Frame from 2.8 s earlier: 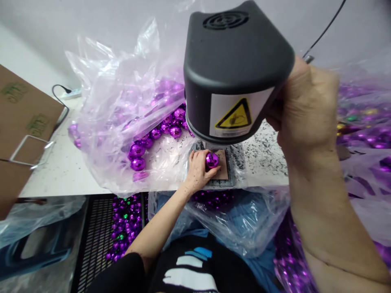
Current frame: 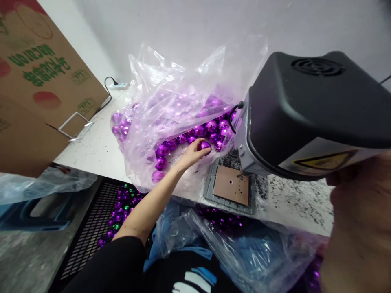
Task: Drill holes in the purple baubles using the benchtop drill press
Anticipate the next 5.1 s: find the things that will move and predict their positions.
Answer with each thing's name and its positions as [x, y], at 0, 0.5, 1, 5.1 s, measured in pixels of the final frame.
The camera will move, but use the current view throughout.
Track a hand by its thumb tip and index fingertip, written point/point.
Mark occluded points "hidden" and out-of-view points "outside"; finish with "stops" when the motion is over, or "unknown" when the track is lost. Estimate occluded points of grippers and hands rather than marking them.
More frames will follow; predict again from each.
purple faceted bauble: [205, 147] [227, 173] [237, 179] hidden
left hand: [210, 149]/[208, 142] [229, 173]/[227, 165] [242, 186]/[236, 170] [222, 138]/[219, 127]

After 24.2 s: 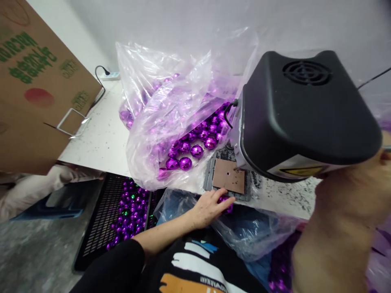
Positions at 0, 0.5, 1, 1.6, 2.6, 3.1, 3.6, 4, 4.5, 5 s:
drill press feed lever: hidden hidden hidden [384, 149] [313, 211] [338, 200] [375, 185] [389, 161] [385, 165] [387, 156]
purple faceted bauble: [185, 164] [185, 163] [214, 170] [229, 171] [229, 174] [229, 173] [231, 172] [228, 213] hidden hidden
left hand: [224, 211]/[234, 198] [190, 167]/[190, 157] [217, 172]/[216, 160] [234, 177]/[231, 164] [238, 181]/[236, 170] [237, 180]/[235, 169] [236, 179]/[234, 165] [227, 219]/[234, 202] [196, 156]/[203, 149] [203, 152]/[202, 140]

